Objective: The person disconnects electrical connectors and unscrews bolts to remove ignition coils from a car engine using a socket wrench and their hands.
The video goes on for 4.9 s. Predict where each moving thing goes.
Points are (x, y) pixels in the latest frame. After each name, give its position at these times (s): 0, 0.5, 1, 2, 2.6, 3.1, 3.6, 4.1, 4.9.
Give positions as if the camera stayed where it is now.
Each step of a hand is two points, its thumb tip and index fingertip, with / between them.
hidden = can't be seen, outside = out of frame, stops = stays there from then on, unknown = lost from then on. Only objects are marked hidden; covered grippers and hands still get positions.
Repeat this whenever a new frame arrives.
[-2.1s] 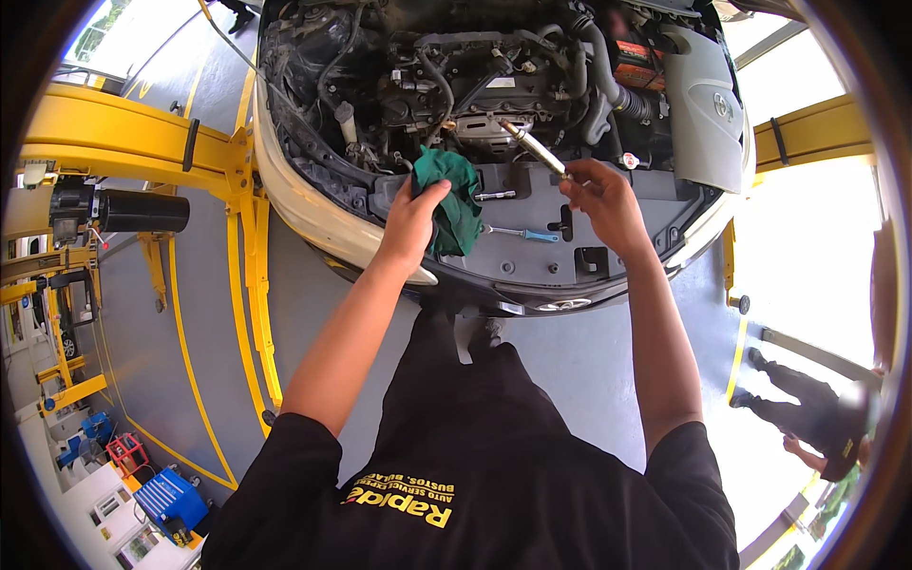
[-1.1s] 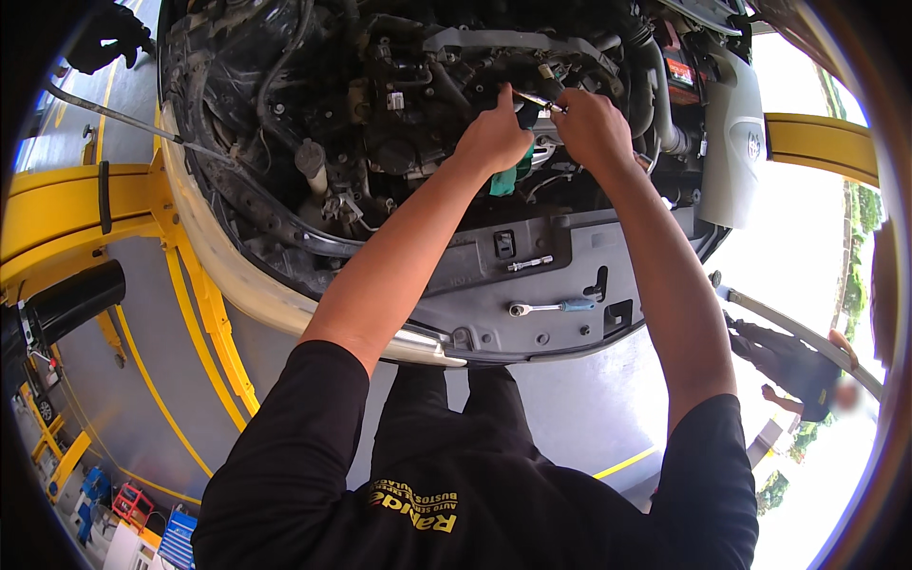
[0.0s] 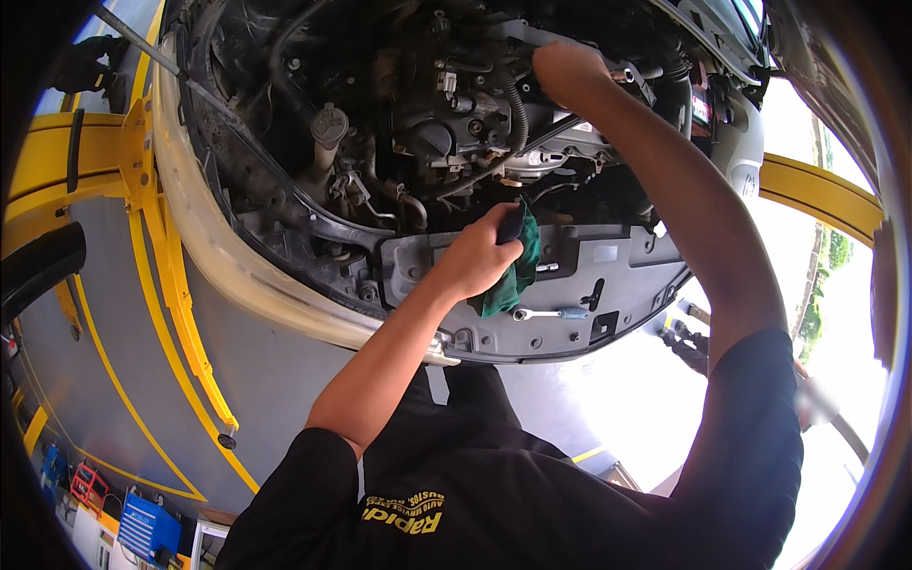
green cloth rag: (516, 264) (504, 287) (495, 297) (487, 302) (476, 308) stops
left hand: (516, 245)/(516, 215) (501, 270)/(502, 236) (491, 278)/(492, 248) (483, 287)/(486, 260) (470, 294)/(472, 268) stops
right hand: (554, 78)/(551, 75) (561, 78)/(556, 70) (563, 84)/(558, 70) (561, 80)/(559, 74) (558, 79)/(581, 79) (568, 76)/(585, 73) (567, 84)/(580, 72) (565, 77)/(588, 75) (566, 84)/(590, 86)

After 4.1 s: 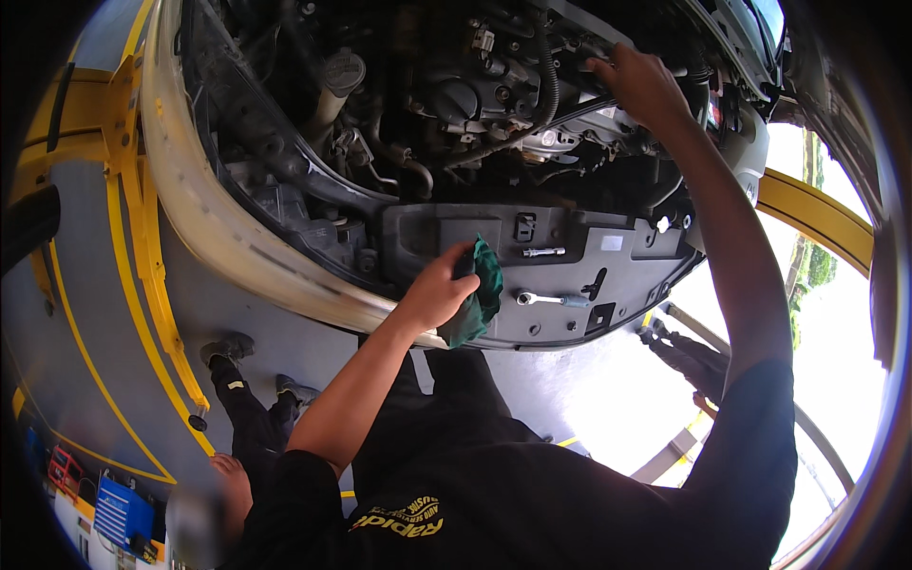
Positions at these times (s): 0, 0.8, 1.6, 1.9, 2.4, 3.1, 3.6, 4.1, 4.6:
green cloth rag: (479, 294) (480, 293) (477, 290) (473, 288) (474, 288) (473, 287) (501, 242) (508, 14) hidden
left hand: (475, 277)/(476, 250) (474, 278)/(476, 248) (473, 276)/(472, 244) (470, 275)/(467, 245) (470, 274)/(470, 243) (469, 275)/(470, 245) (521, 182)/(517, 190) (590, 64)/(572, 44) (565, 51)/(563, 29)
right hand: (595, 61)/(616, 63) (595, 68)/(616, 74) (590, 61)/(612, 72) (577, 62)/(605, 81) (583, 52)/(607, 76) (582, 57)/(606, 65) (580, 44)/(605, 77) (616, 186)/(607, 188) (533, 302)/(535, 292)

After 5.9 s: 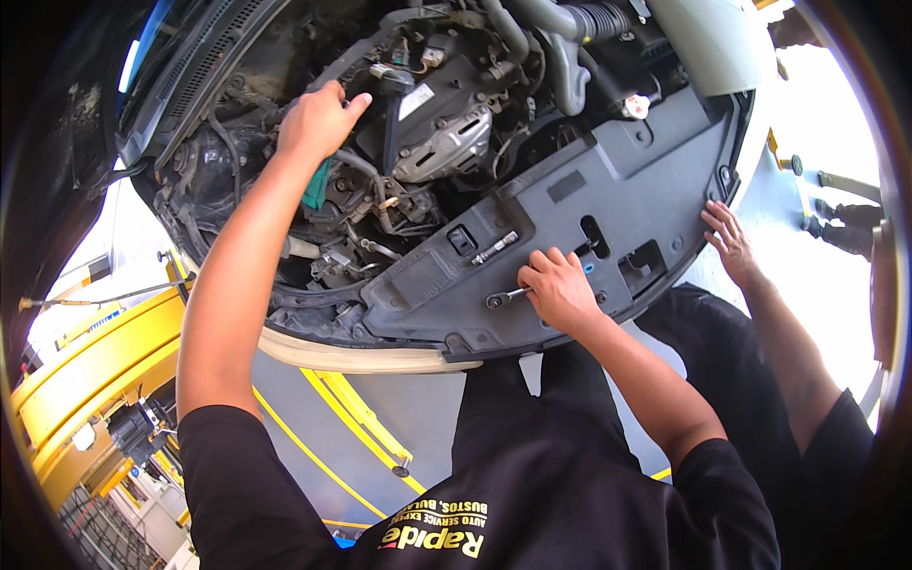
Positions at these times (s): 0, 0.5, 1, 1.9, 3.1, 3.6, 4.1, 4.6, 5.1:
left hand: (351, 100)/(337, 98) (359, 110)/(342, 101) (365, 106)/(350, 95) (367, 90)/(349, 87) (356, 108)/(339, 99) (348, 105)/(335, 99) (354, 106)/(343, 99) stops

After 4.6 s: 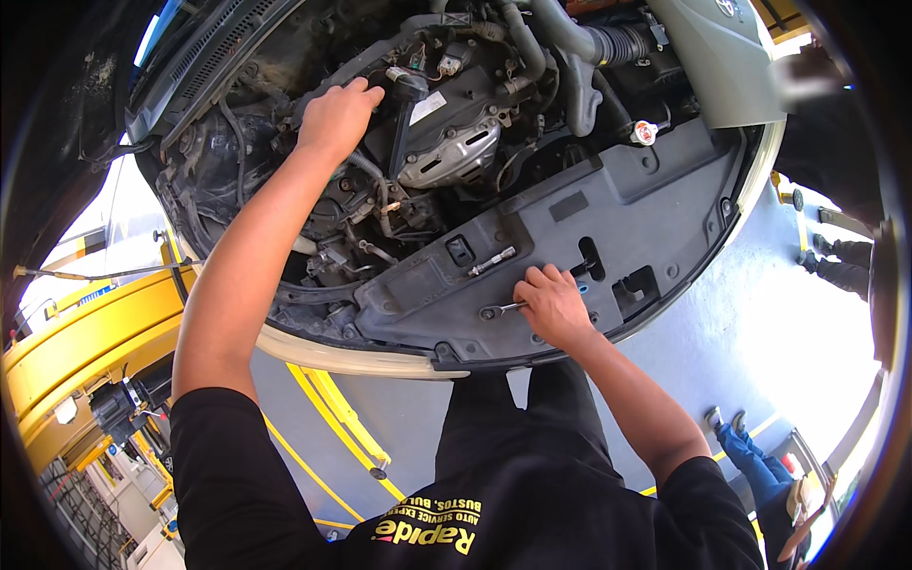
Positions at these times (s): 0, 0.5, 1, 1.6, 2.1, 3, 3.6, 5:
green cloth rag: (335, 173) (334, 174) (332, 180) (331, 179) (330, 169) (346, 174) (377, 174) (379, 175)
ratchet wrench with blue handle: (523, 304) (523, 304) (523, 304) (523, 304) (523, 304) (519, 289) (396, 94) (397, 90)
left hand: (376, 109)/(368, 96) (372, 107)/(370, 93) (371, 107)/(361, 98) (366, 102)/(352, 97) (364, 105)/(363, 98) (377, 98)/(365, 92) (388, 108)/(384, 92) (383, 91)/(391, 90)
right hand: (526, 308)/(524, 301) (526, 310)/(525, 301) (527, 308)/(525, 301) (526, 307)/(525, 301) (525, 306)/(524, 302) (519, 300)/(516, 290) (372, 95)/(410, 110) (398, 100)/(402, 94)

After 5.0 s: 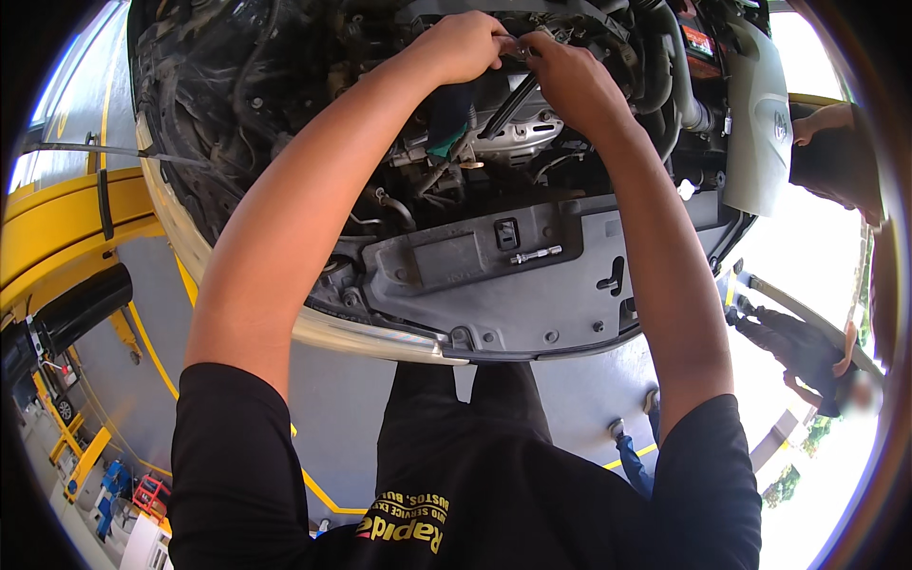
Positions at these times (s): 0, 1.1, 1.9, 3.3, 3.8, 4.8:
green cloth rag: (449, 123) (451, 121) (484, 126) (507, 144) (510, 136) (465, 157)
ratchet wrench with blue handle: (530, 51) (509, 51) (563, 120) (579, 112) (580, 109) hidden
left hand: (513, 42)/(507, 45) (498, 32)/(488, 54) (496, 22)/(501, 34) (496, 30)/(514, 48) (511, 29)/(511, 41) (564, 13)/(553, 39)
right hand: (528, 61)/(528, 57) (515, 63)/(509, 44) (511, 42)/(523, 48) (510, 50)/(529, 55) (522, 61)/(530, 58) (552, 22)/(579, 18)

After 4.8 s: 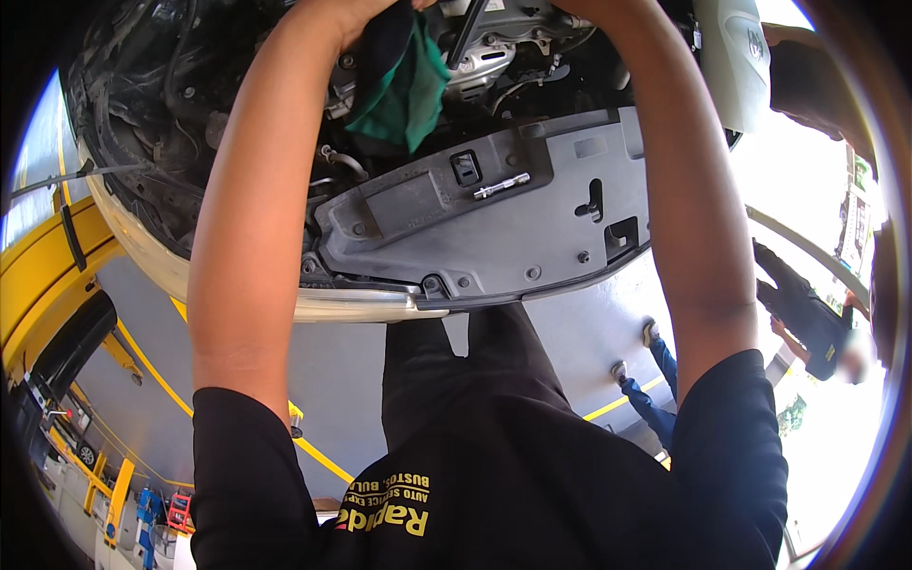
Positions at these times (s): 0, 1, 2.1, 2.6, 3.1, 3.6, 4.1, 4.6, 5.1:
green cloth rag: (399, 85) hidden hidden hidden (530, 259) (562, 201) stops
spark plug socket with long extension bar: hidden (531, 222) (518, 253) (513, 264) stops
ratchet wrench with blue handle: hidden (583, 209) (576, 245) (573, 263) (580, 243) (614, 188) (587, 195) (588, 199) (593, 200)
black ignition coil: (470, 23) (470, 23) (470, 23) (470, 23) (470, 23) (470, 23) (470, 23) outside outside
left hand: outside (511, 242)/(495, 238) (479, 264)/(481, 252) (470, 280)/(478, 259) (518, 169)/(518, 161) (496, 189)/(494, 181) (493, 167)/(489, 159) (501, 2)/outside outside
right hand: outside (573, 207)/(577, 205) (563, 250)/(572, 236) (563, 268)/(570, 251) (554, 222)/(534, 221) (589, 191)/(591, 159) (563, 214)/(546, 195) (577, 216)/(560, 186) (432, 24)/(441, 16)

